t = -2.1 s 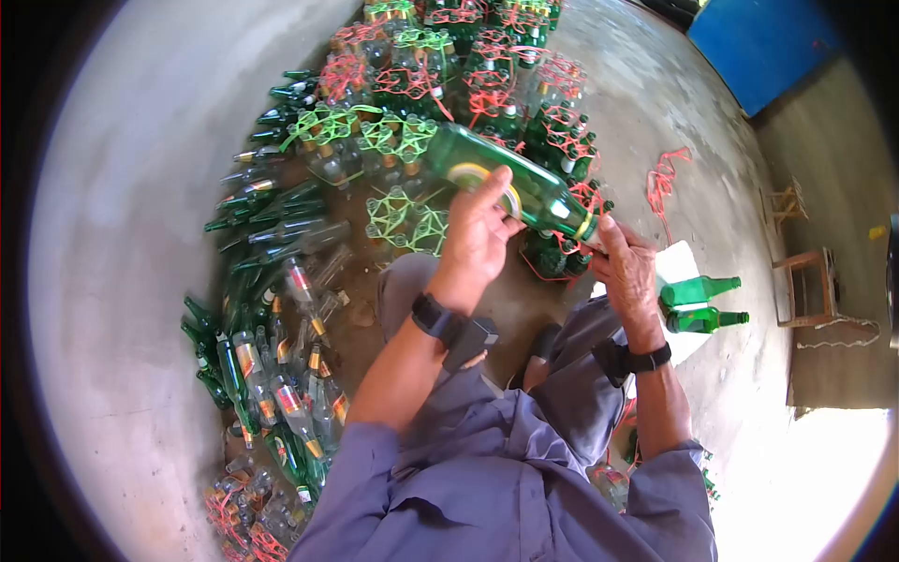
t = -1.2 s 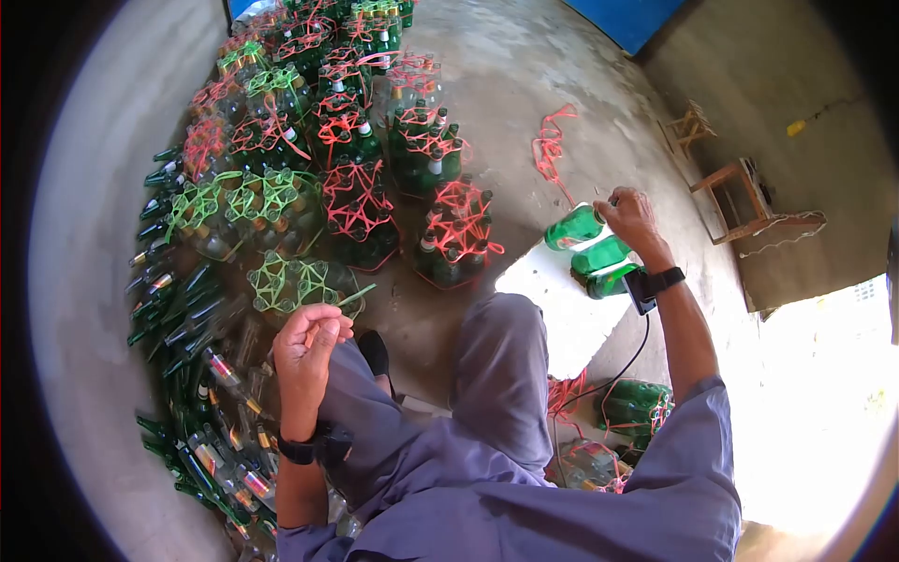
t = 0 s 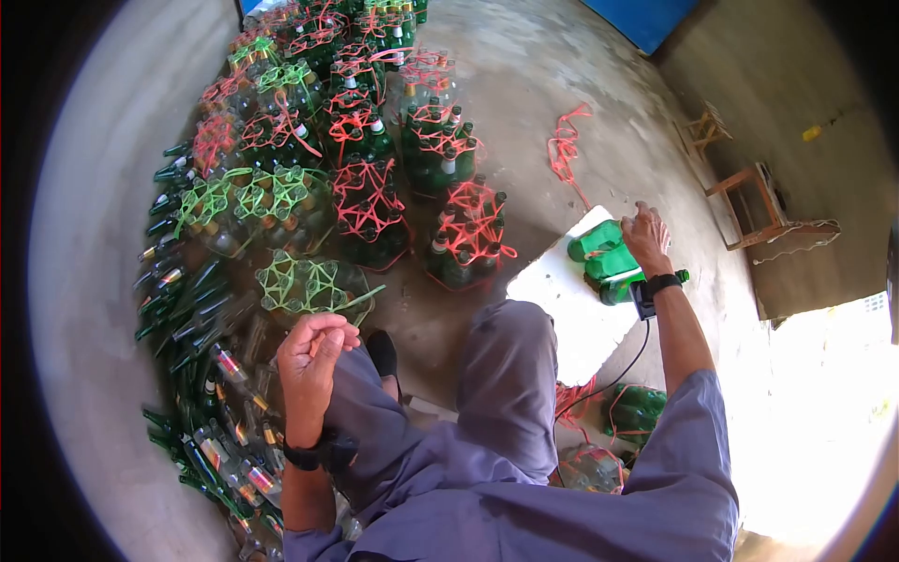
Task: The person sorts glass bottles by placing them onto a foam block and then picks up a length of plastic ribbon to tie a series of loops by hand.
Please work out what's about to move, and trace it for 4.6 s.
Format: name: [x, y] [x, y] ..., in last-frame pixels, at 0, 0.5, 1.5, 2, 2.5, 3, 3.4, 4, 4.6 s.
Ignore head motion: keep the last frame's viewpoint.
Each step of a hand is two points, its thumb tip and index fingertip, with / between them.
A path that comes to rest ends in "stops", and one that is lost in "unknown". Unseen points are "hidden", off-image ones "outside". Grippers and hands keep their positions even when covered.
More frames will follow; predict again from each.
left hand: [338, 330]/[343, 321] [311, 347]/[310, 333] [335, 373]/[297, 338] [342, 397]/[288, 360] [335, 451]/[274, 427] [311, 507]/[310, 500] [305, 517]/[295, 520] [311, 514]/[311, 517] [289, 511]/[298, 511]
right hand: [626, 219]/[638, 207] [629, 217]/[641, 200] [560, 244]/[568, 216] [462, 331]/[449, 305] [446, 324]/[441, 308] [435, 294]/[439, 283] [433, 295]/[435, 281] [437, 297]/[437, 285] [425, 316]/[420, 298]

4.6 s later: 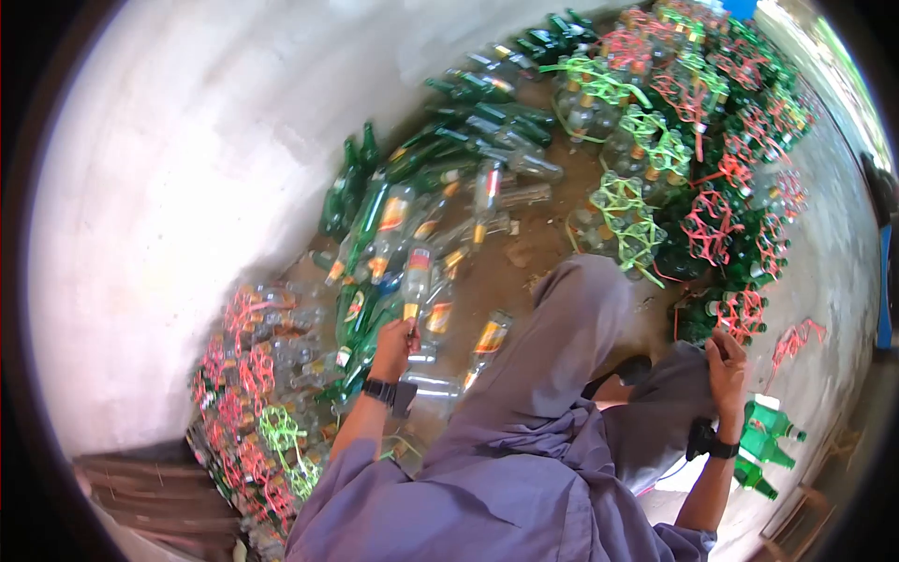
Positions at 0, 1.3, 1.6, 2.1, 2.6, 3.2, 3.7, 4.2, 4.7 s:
clear glass bottle with gold neck and red label: [416, 278] [756, 425] [722, 439] [722, 449] [721, 463] [719, 481] [717, 481] [731, 456] [750, 360]
left hand: [411, 320]/[416, 328] [708, 369]/[708, 361] [685, 346]/[687, 340] [692, 332]/[695, 328] stops
right hand: [711, 345]/[717, 332] [748, 436]/[752, 446] [711, 448]/[708, 461] [713, 450]/[710, 458] [717, 458]/[720, 458] [720, 469]/[724, 478] [719, 471]/[719, 479] [727, 447]/[736, 452] [743, 370]/[778, 344]

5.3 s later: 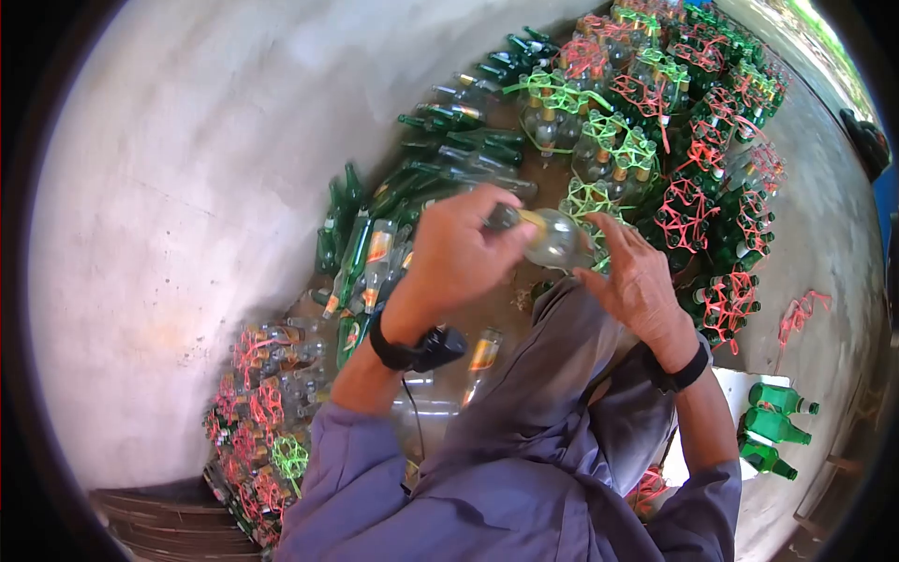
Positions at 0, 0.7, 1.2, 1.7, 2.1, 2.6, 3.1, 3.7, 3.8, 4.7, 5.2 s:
clear glass bottle with gold neck and red label: [551, 236] [420, 308] [414, 323] [439, 377] stops
green glass bottle with white neck label: [348, 339] [348, 339] [348, 339] [348, 339] [348, 339] [348, 339] [353, 344] [346, 338] [345, 335] [490, 234] [752, 340]
left hand: [525, 232]/[515, 208] [423, 326]/[417, 326] [413, 358]/[409, 354] [406, 406]/[401, 403] [422, 413]/[417, 412] [392, 401]/[389, 396] [346, 387]/[339, 382] [332, 358]/[327, 360] [326, 350]/[321, 352] [455, 231]/[449, 216] [768, 355]/[795, 324]
right hand: [589, 271]/[599, 219] [664, 311]/[671, 294] [664, 313]/[671, 299] [667, 314]/[675, 300] [667, 315]/[676, 302] [668, 310]/[675, 298] [673, 312]/[679, 302] [673, 313]/[680, 301] [673, 314]/[681, 302] [647, 307]/[662, 272] [722, 347]/[771, 322]

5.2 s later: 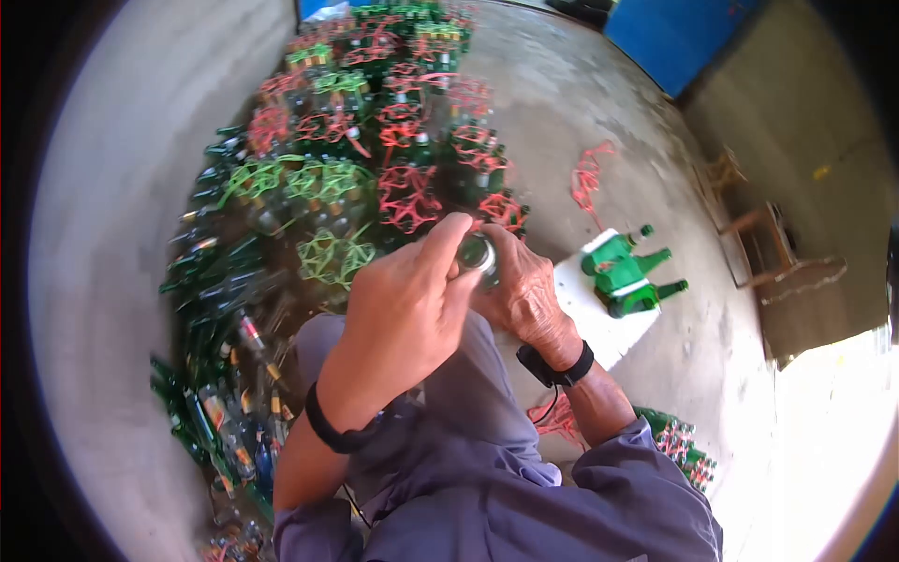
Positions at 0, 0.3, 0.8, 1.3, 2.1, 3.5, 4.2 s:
green glass bottle with white neck label: [476, 260] [590, 297] [627, 318] [629, 313] [618, 319] stops
green glass bottle: [289, 504] [289, 504] [289, 504] [289, 504] [289, 504] [298, 503] [262, 485]
left hand: [462, 271]/[459, 226] [349, 315]/[349, 302] [312, 421]/[308, 414] [331, 462]/[319, 446] [326, 521]/[324, 520] [327, 543]/[302, 538] [247, 500]/[239, 496]
right hand: [465, 285]/[489, 228] [571, 303]/[603, 288] [620, 313]/[644, 319] [622, 309]/[649, 316] [602, 343]/[624, 336] [565, 360]/[570, 353] [553, 363]/[551, 363]

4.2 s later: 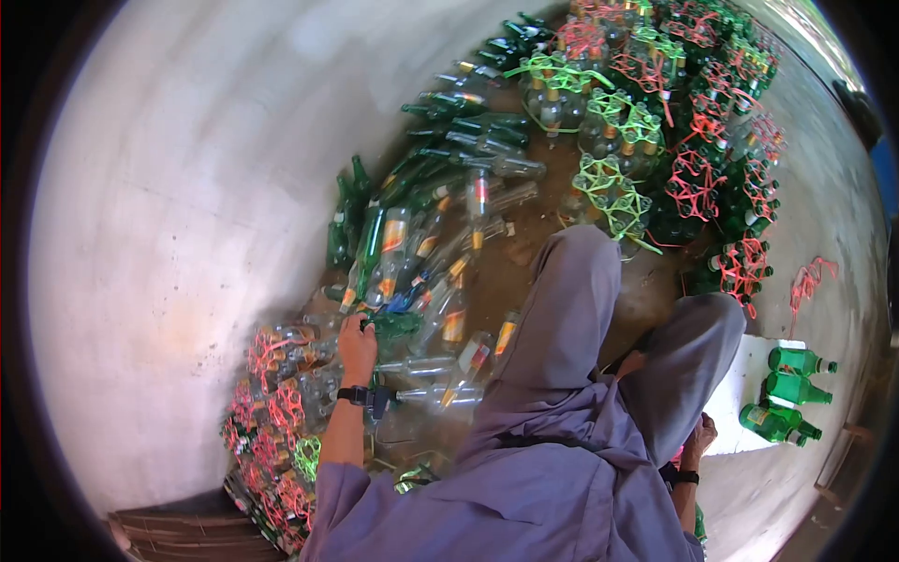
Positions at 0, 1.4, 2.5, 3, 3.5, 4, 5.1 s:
green glass bottle: [395, 325] hidden [778, 393] stops
left hand: [369, 327]/[364, 319] [749, 398]/[764, 386] [719, 370]/[722, 366] [719, 370]/[722, 368] [714, 373]/[717, 370] [710, 305]/[707, 303] [706, 280]/[706, 286]
right hand: [700, 413]/[697, 412] [751, 394]/[751, 384] [802, 385]/[801, 400] [808, 397]/[817, 409] [796, 389]/[801, 385] [608, 376]/[636, 344] [594, 371]/[605, 344]

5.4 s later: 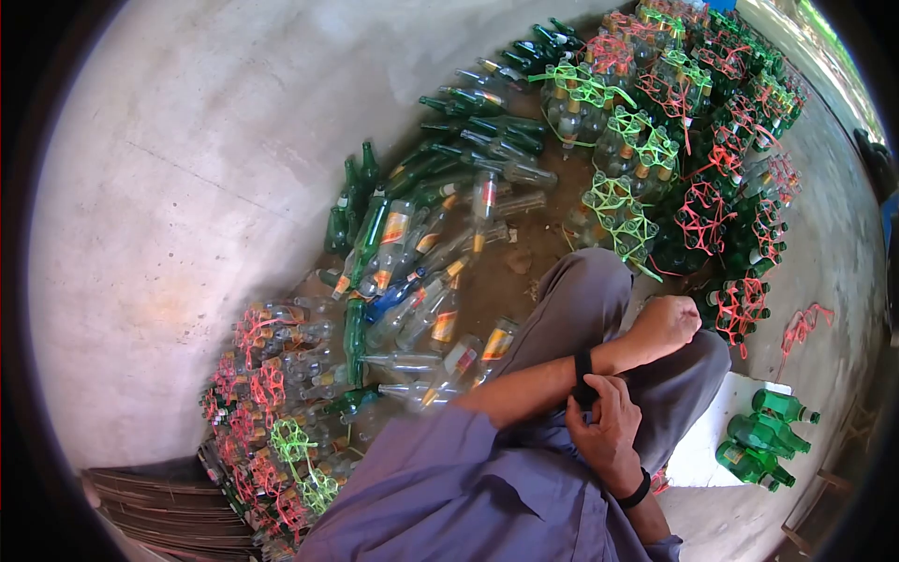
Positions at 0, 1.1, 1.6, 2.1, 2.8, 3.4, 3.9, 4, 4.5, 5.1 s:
green glass bottle: [354, 334] [354, 334] [352, 333] [350, 333] [349, 323] [407, 304] [710, 258] [737, 291] [782, 374] [773, 401]
left hand: [698, 322]/[696, 328] [349, 371]/[341, 372] [363, 380]/[353, 380] [359, 372]/[360, 374] [329, 326]/[327, 326] [385, 294]/[382, 287] [707, 285]/[733, 268] [763, 312]/[790, 301] [681, 322]/[693, 315] [646, 317]/[660, 312]
right hand: [574, 401]/[587, 377] [625, 368]/[624, 358] [617, 368]/[617, 361] [616, 370]/[615, 362] [625, 372]/[625, 365] [612, 368]/[613, 359] [678, 320]/[725, 275] [714, 319]/[766, 280] [788, 366]/[793, 376] [788, 397]/[782, 407]

